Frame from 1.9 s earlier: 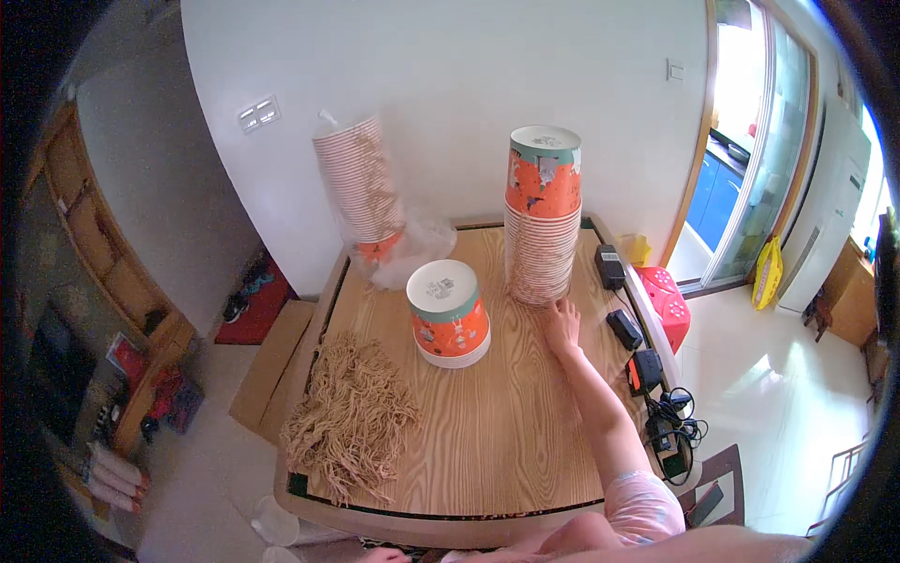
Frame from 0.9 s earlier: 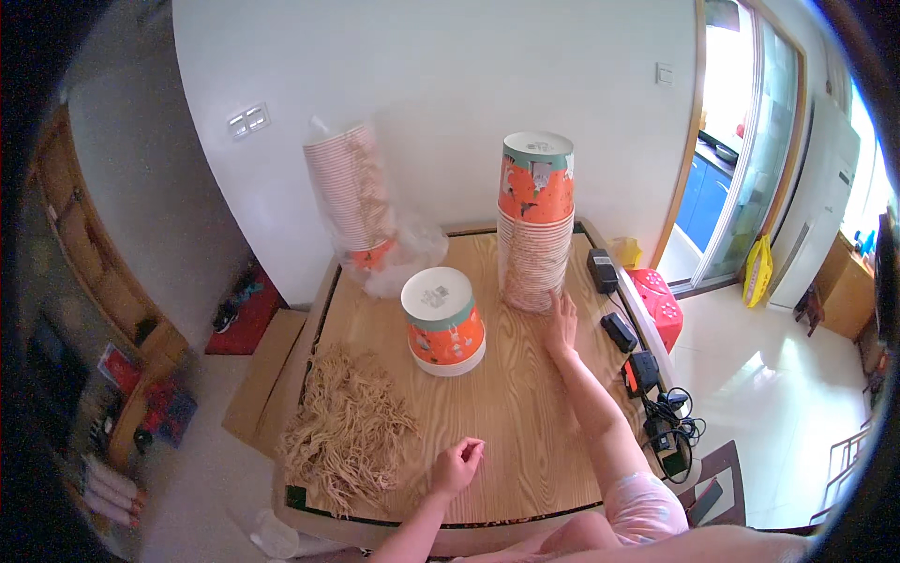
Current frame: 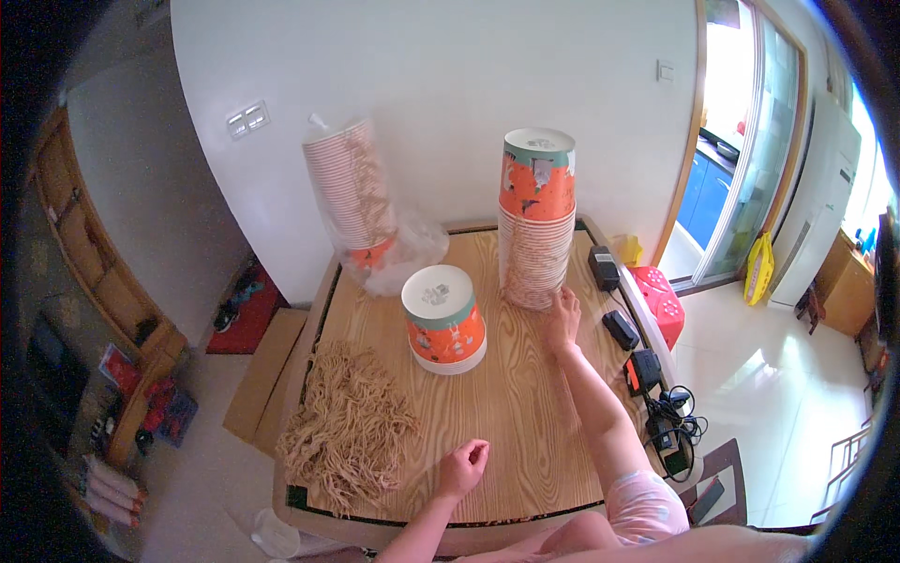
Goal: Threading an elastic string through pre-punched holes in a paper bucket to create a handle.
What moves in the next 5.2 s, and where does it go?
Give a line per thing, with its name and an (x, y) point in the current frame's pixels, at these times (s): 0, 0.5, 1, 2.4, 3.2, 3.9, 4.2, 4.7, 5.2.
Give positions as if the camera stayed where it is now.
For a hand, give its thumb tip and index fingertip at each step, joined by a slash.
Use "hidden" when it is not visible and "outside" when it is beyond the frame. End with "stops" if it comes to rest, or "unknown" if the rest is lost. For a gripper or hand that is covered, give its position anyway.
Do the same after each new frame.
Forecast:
orange and teal paper bucket: (444, 312) (444, 312) (445, 312) (482, 399) (498, 486) (495, 473) stops
tan elastic string: hidden hidden hidden hidden hidden hidden hidden (206, 395) (457, 540)
left hand: (487, 448)/(485, 445) (400, 341)/(397, 338) (415, 347)/(414, 346) (425, 403)/(431, 405) (450, 518)/(456, 521) (397, 455)/(395, 455) (398, 439)/(394, 443) (236, 420)/(237, 415) (494, 559)/(494, 549)
right hand: (557, 310)/(553, 290) (499, 318)/(498, 318) (483, 328)/(487, 333) (509, 325)/(499, 328) (534, 440)/(527, 426) (573, 462)/(574, 452) (559, 471)/(560, 465) (568, 476)/(570, 469) (493, 549)/(488, 545)

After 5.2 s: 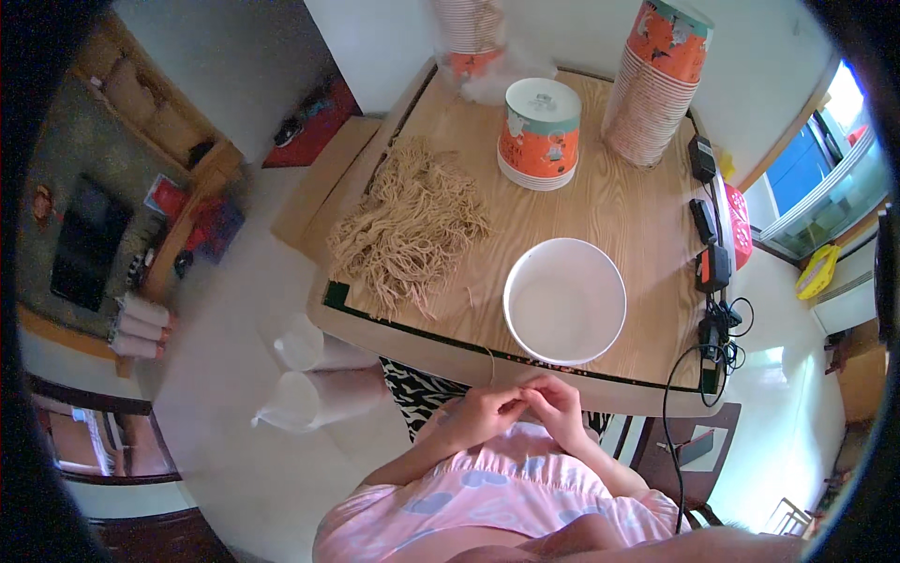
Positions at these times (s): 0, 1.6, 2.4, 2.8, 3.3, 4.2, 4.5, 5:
orange and teal paper bucket: (564, 301) (564, 301) (564, 301) (558, 300) (567, 342) stops
tan elastic string: (494, 374) (507, 382) (522, 359) (508, 266) (516, 306) (522, 310) stops
left hand: (524, 407)/(528, 395) (529, 412)/(536, 392) (517, 345)/(510, 348) (524, 266)/(519, 240) (528, 304)/(538, 289) stops
right hand: (526, 395)/(522, 390) (533, 404)/(533, 373) (540, 361)/(540, 355) (562, 299)/(567, 297) (558, 326)/(566, 324) (560, 321)/(567, 317) stops

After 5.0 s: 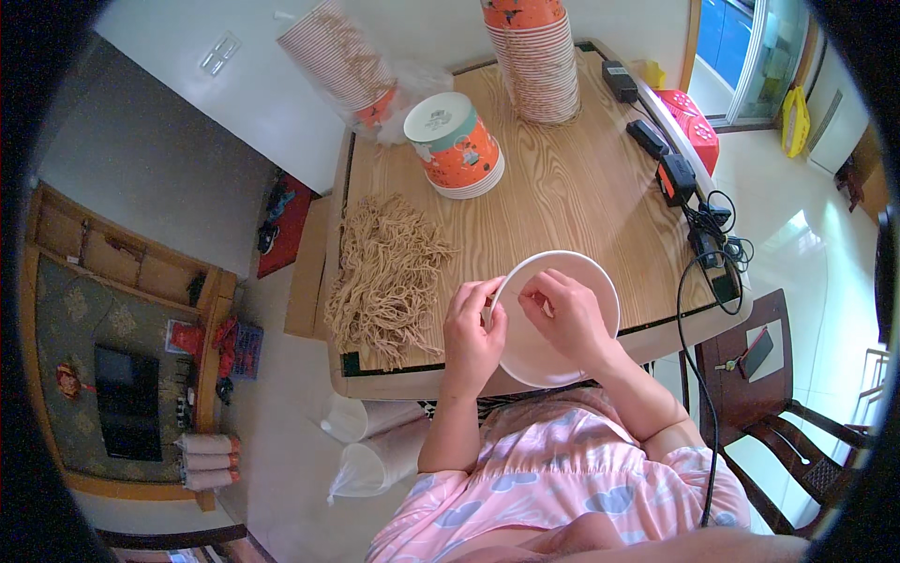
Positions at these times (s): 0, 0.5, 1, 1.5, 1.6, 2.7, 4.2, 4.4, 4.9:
orange and teal paper bucket: (554, 318) (555, 319) (557, 321) (556, 323) (557, 322) (556, 316) (566, 278) (569, 297) (572, 319)
tan elastic string: (488, 312) (489, 314) (490, 316) (490, 316) (490, 316) (497, 295) (508, 253) (519, 253) (537, 252)
left hand: (498, 306)/(500, 282) (500, 308)/(501, 283) (501, 310)/(502, 285) (501, 311)/(503, 286) (501, 310)/(503, 285) (492, 294)/(501, 277) (512, 250)/(515, 254) (514, 249)/(516, 250) (536, 248)/(534, 249)

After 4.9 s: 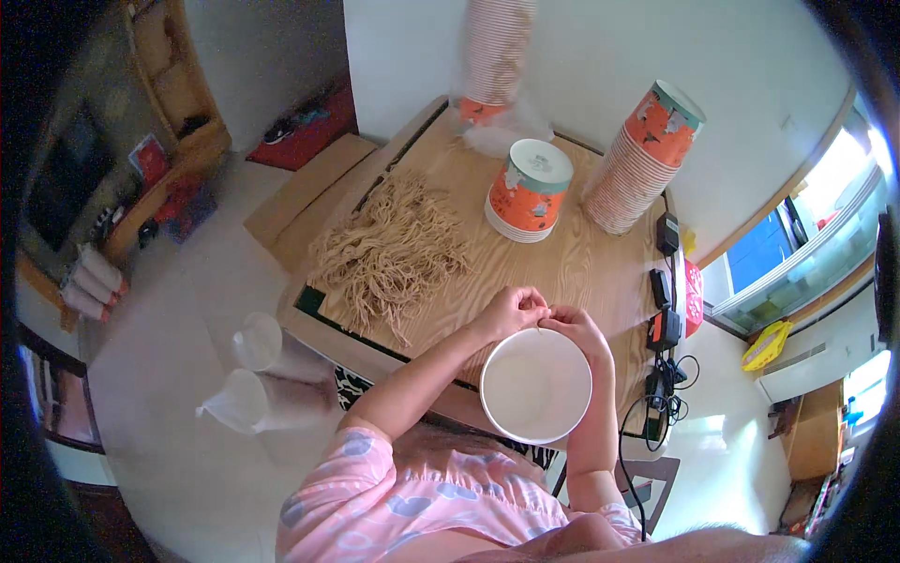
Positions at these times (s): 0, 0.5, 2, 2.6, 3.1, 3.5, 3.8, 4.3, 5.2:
right hand: (544, 319)/(541, 322) (559, 298)/(554, 313) (549, 326)/(543, 317) (547, 314)/(541, 313) (554, 308)/(557, 311) (550, 316)/(557, 315) (550, 312)/(557, 309) stops

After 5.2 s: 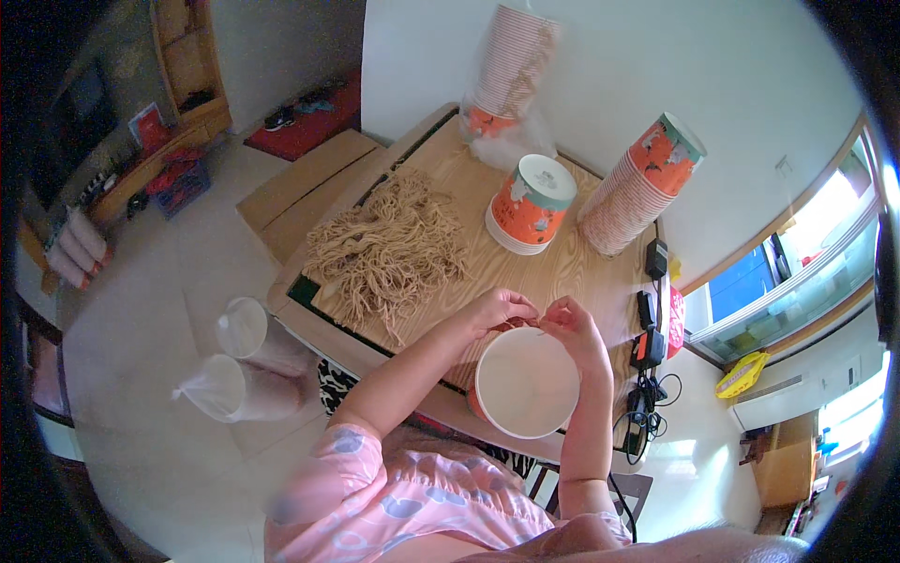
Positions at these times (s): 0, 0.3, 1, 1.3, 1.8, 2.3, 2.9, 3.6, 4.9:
orange and teal paper bucket: (526, 383) (526, 383) (526, 388) (515, 413) (501, 444) (501, 443) (502, 447) (499, 446) (503, 440)
tan elastic string: (539, 320) (539, 319) (540, 325) (532, 350) (521, 390) (523, 387) (521, 387) (518, 391) (519, 381)
left hand: (533, 313)/(536, 316) (531, 311)/(535, 314) (535, 325)/(535, 323) (535, 345)/(532, 346) (519, 387)/(520, 385) (518, 386)/(517, 382) (517, 388)/(516, 386) (513, 389)/(511, 385) (518, 368)/(517, 373)
right hand: (543, 324)/(549, 317) (542, 326)/(549, 315) (541, 328)/(549, 319) (532, 355)/(543, 346) (524, 396)/(529, 393) (525, 391)/(528, 387) (525, 391)/(528, 389) (525, 395)/(528, 392) (523, 382)/(520, 384)

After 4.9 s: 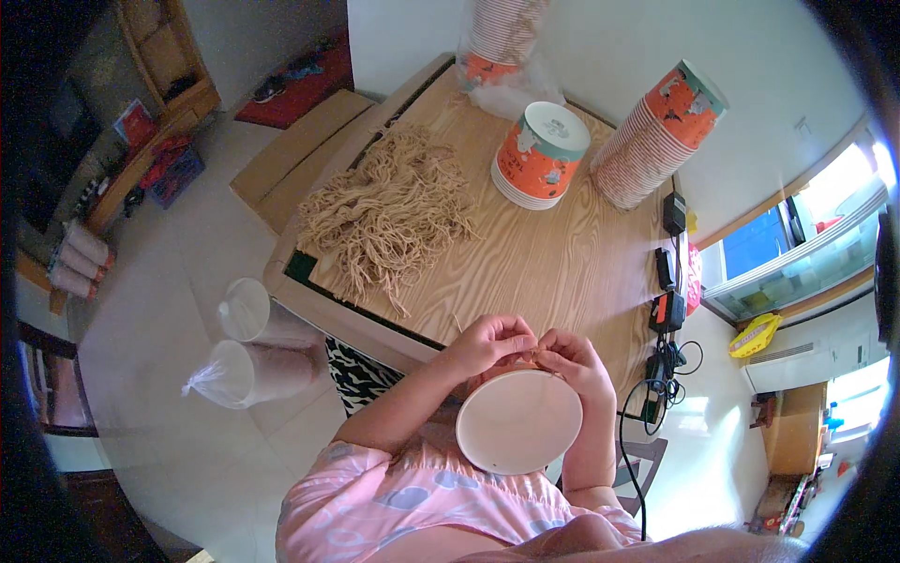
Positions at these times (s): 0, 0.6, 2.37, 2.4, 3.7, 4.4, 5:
left hand: (533, 339)/(532, 344) (531, 344)/(525, 355) (523, 331)/(525, 321) (527, 334)/(531, 322) (533, 347)/(534, 342) stops

